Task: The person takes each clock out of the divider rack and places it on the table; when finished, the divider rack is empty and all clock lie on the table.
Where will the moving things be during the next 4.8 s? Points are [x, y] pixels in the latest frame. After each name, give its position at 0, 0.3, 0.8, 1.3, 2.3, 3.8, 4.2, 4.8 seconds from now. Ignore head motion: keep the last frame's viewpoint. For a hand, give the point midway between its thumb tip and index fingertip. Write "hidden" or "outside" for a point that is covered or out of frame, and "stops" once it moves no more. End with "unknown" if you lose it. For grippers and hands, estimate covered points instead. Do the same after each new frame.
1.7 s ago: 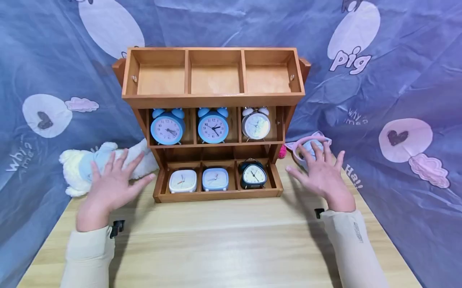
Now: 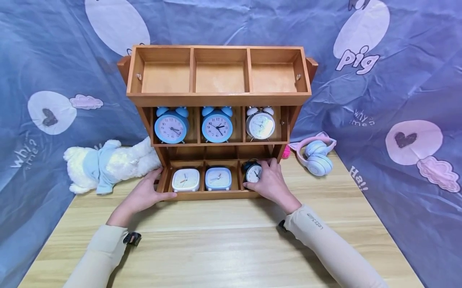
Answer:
dark green alarm clock: [254, 174] [254, 173] [254, 173] [255, 171] [278, 170] [304, 181] stops
right hand: [257, 173] [257, 174] [257, 175] [259, 172] [280, 169] [306, 179] stops

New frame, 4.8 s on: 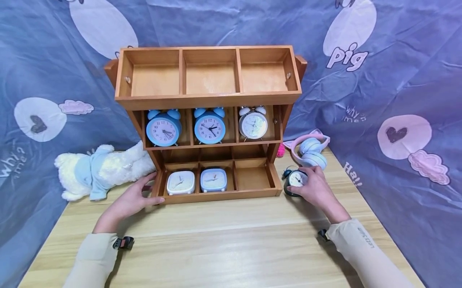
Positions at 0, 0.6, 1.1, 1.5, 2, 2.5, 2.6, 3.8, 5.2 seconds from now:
right hand: [299, 180] [302, 179] [298, 173] [287, 172] [261, 176] [235, 182] [231, 181] [211, 177] [211, 177]

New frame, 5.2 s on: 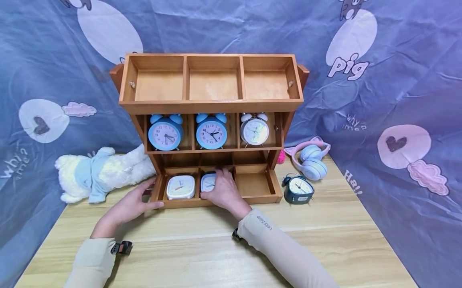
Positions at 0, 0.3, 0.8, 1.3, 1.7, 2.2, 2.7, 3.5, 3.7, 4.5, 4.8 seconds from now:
light blue square clock: [213, 184] [213, 184] [213, 182] [214, 179] [218, 178] [226, 180] [236, 182] [264, 182] [270, 181] [290, 181] [301, 180]
right hand: [211, 181] [211, 182] [211, 182] [213, 180] [217, 179] [226, 180] [236, 182] [266, 180] [272, 179] [294, 178] [304, 178]

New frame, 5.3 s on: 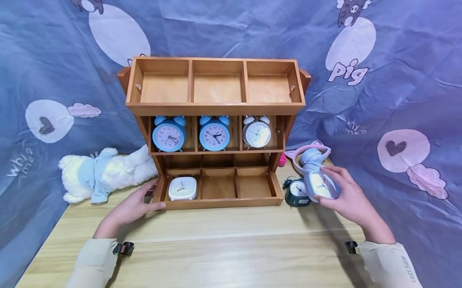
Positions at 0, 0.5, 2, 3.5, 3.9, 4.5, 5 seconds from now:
light blue square clock: [320, 186] [331, 187] [329, 196] stops
right hand: [324, 185] [336, 186] [332, 196] [330, 192] [328, 187] [311, 184] [292, 184]

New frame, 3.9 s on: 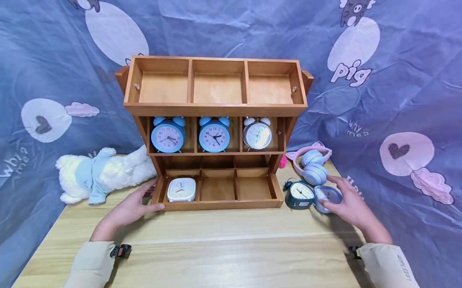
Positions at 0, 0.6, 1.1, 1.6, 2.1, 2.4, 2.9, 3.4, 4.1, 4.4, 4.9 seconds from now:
right hand: [330, 189] [313, 186] [293, 187] [280, 184] [264, 185] [252, 184] [227, 186] [205, 189] [186, 190] [184, 187] [179, 186]

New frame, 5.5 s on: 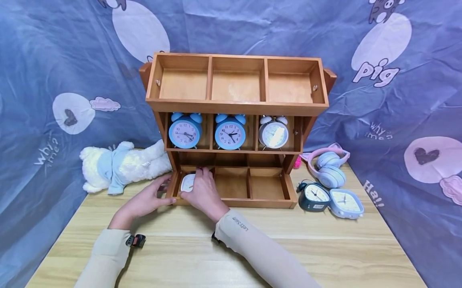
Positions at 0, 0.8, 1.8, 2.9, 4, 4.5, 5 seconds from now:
white square clock: [193, 184] [191, 183] [191, 181] [194, 180] [189, 188] [186, 194] [184, 206]
right hand: [191, 181] [188, 182] [190, 182] [193, 180] [187, 188] [185, 195] [184, 207]

